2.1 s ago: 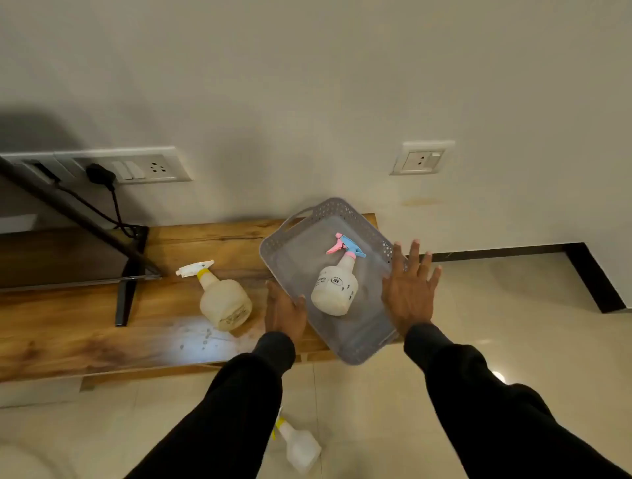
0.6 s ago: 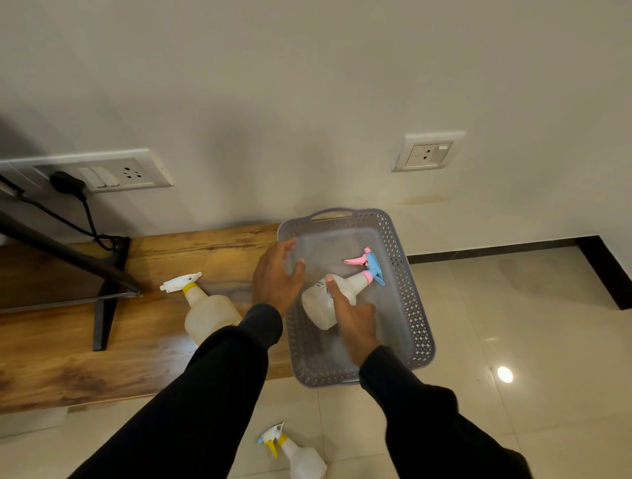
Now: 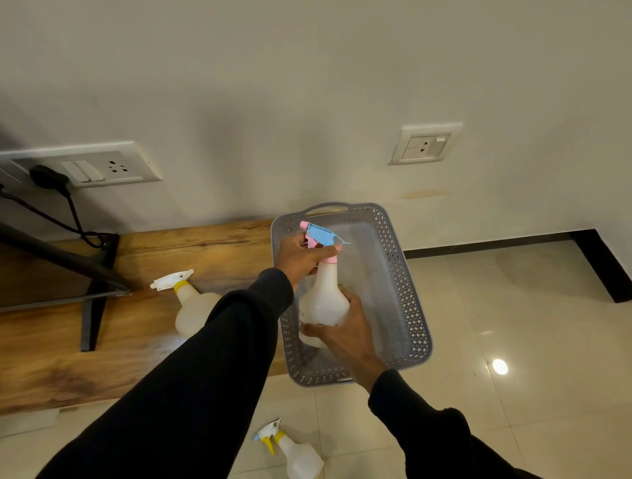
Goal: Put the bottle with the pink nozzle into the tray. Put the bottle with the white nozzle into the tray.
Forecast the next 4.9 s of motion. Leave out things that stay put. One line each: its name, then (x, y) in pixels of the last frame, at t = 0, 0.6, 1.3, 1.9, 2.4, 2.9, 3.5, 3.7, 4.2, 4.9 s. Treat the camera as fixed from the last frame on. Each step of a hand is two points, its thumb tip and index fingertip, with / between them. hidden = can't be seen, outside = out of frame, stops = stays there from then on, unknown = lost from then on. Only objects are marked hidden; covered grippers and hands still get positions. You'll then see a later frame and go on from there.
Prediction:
spray bottle with pink and blue nozzle: (324, 294) (344, 290) (343, 295) (343, 298) (358, 269) (363, 235) stops
yellowish spray bottle with white nozzle: (195, 309) (195, 309) (195, 309) (195, 309) (195, 309) (195, 309) (195, 309) (195, 309) (176, 317) (166, 314)
left hand: (338, 247)/(323, 239) (344, 253)/(332, 244) (346, 252)/(337, 242) (346, 252)/(341, 241) (358, 236)/(349, 227) (374, 226)/(361, 207) (341, 247)/(326, 203) (279, 249)/(264, 211) (173, 279)/(170, 283) (184, 269)/(181, 271)
right hand: (302, 325)/(337, 291) (316, 322)/(367, 291) (312, 328)/(356, 297) (324, 332)/(346, 302) (341, 296)/(370, 270) (341, 251)/(374, 232) (335, 268)/(380, 241) (330, 291)/(365, 261) (157, 343)/(196, 288) (165, 344)/(207, 291)

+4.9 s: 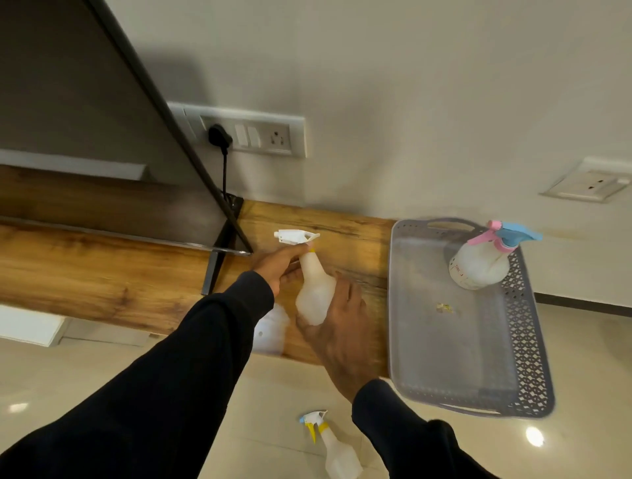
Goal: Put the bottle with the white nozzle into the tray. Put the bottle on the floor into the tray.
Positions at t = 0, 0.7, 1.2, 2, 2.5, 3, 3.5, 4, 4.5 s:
yellowish spray bottle with white nozzle: (314, 286) (475, 262) (505, 257) (465, 277) (427, 256) (418, 246) stops
left hand: (313, 246)/(304, 246) (471, 183)/(459, 170) (537, 189)/(512, 181) (519, 250)/(512, 226) (454, 252)/(436, 227) (448, 241)/(429, 222) (446, 257)/(416, 216) (361, 347)/(320, 318) (325, 438)/(299, 429)
right hand: (291, 312)/(334, 274) (429, 312)/(466, 245) (433, 302)/(523, 252) (429, 326)/(482, 267) (413, 277)/(455, 248) (407, 263)/(438, 244) (409, 276)/(446, 255) (437, 400)/(473, 366) outside/(381, 473)

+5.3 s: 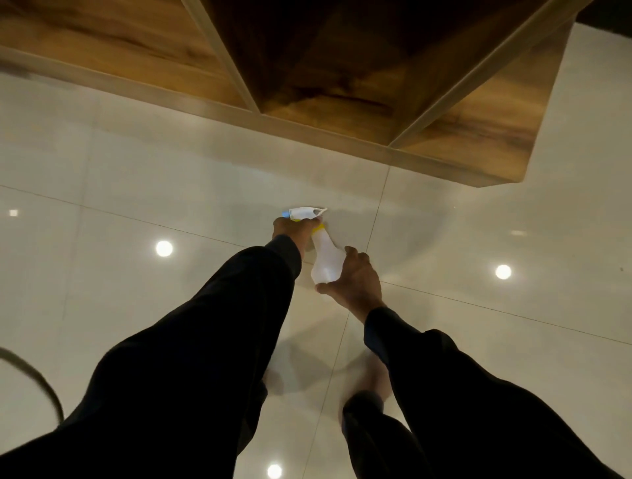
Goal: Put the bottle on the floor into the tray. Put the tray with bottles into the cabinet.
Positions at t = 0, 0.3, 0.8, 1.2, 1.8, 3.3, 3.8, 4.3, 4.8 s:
white spray bottle with yellow trigger and blue tip: (325, 253) (327, 247) (354, 237) hidden hidden hidden hidden hidden hidden
left hand: (320, 217)/(304, 223) (323, 216)/(315, 215) (339, 154)/(320, 141) unknown
right hand: (315, 288)/(345, 252) (315, 284)/(348, 247) (308, 305)/(383, 221) unknown

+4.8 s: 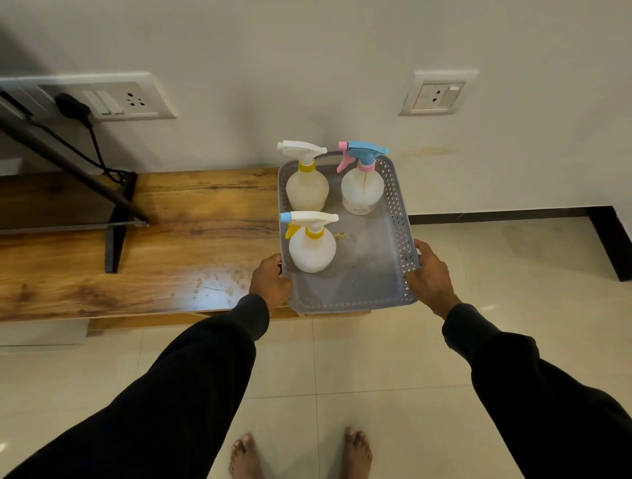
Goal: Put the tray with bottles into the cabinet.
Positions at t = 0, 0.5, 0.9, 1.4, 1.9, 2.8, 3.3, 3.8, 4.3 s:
gray plastic tray: (348, 233) (348, 255) (353, 300) (366, 385) (364, 418) (356, 369) (351, 324) (347, 300) (345, 294)
left hand: (292, 278)/(295, 263) (288, 301)/(293, 284) (284, 360)/(288, 332) (288, 456)/(296, 423) (288, 477)/(290, 450) (307, 413)/(313, 391) (313, 364)/(314, 349) (311, 328)/(311, 324) (312, 313)/(309, 318)
right hand: (395, 261)/(408, 244) (408, 282)/(414, 265) (428, 340)/(429, 312) (445, 435)/(451, 399) outside/(434, 443) (400, 411)/(406, 384) (392, 363)/(396, 340) (380, 326)/(386, 309) (377, 316)/(382, 295)

